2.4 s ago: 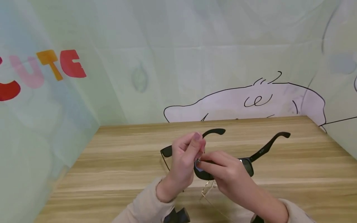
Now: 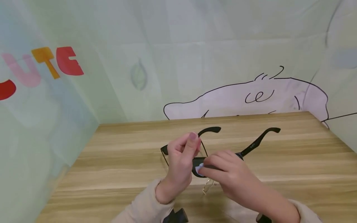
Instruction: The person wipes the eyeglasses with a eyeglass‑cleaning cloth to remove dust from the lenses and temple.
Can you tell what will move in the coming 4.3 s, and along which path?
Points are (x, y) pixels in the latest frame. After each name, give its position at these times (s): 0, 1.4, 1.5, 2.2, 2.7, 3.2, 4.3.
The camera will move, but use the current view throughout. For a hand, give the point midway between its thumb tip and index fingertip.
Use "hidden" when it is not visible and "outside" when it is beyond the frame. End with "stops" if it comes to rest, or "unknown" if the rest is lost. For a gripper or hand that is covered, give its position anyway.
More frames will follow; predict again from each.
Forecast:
thick-framed black sunglasses: (218, 160) (218, 162) (218, 163) (219, 165) (219, 164) (210, 159) (219, 163)
light blue cleaning cloth: (202, 168) (209, 164) (208, 163) (208, 167) (207, 168) (200, 162) hidden
left hand: (190, 143) (192, 149) (193, 149) (194, 148) (193, 149) (185, 142) (193, 152)
right hand: (196, 168) (203, 164) (203, 162) (207, 164) (205, 163) (193, 163) (199, 164)

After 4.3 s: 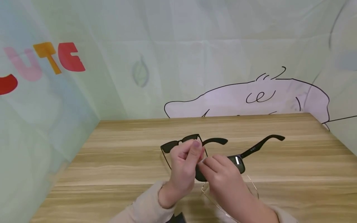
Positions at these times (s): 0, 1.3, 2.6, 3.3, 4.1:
thick-framed black sunglasses: (219, 162) (203, 158) stops
light blue cleaning cloth: hidden (217, 161) (223, 155) (215, 162) (226, 152)
left hand: (193, 151) (174, 144) (178, 149) (172, 148) (183, 153)
right hand: (199, 163) (212, 161) (220, 156) (209, 160) (220, 153)

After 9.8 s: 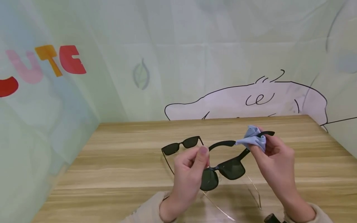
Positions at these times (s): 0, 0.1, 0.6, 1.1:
light blue cleaning cloth: (253, 139) (254, 138) (267, 134) (278, 134)
right hand: (243, 135) (244, 134) (257, 130) (269, 128)

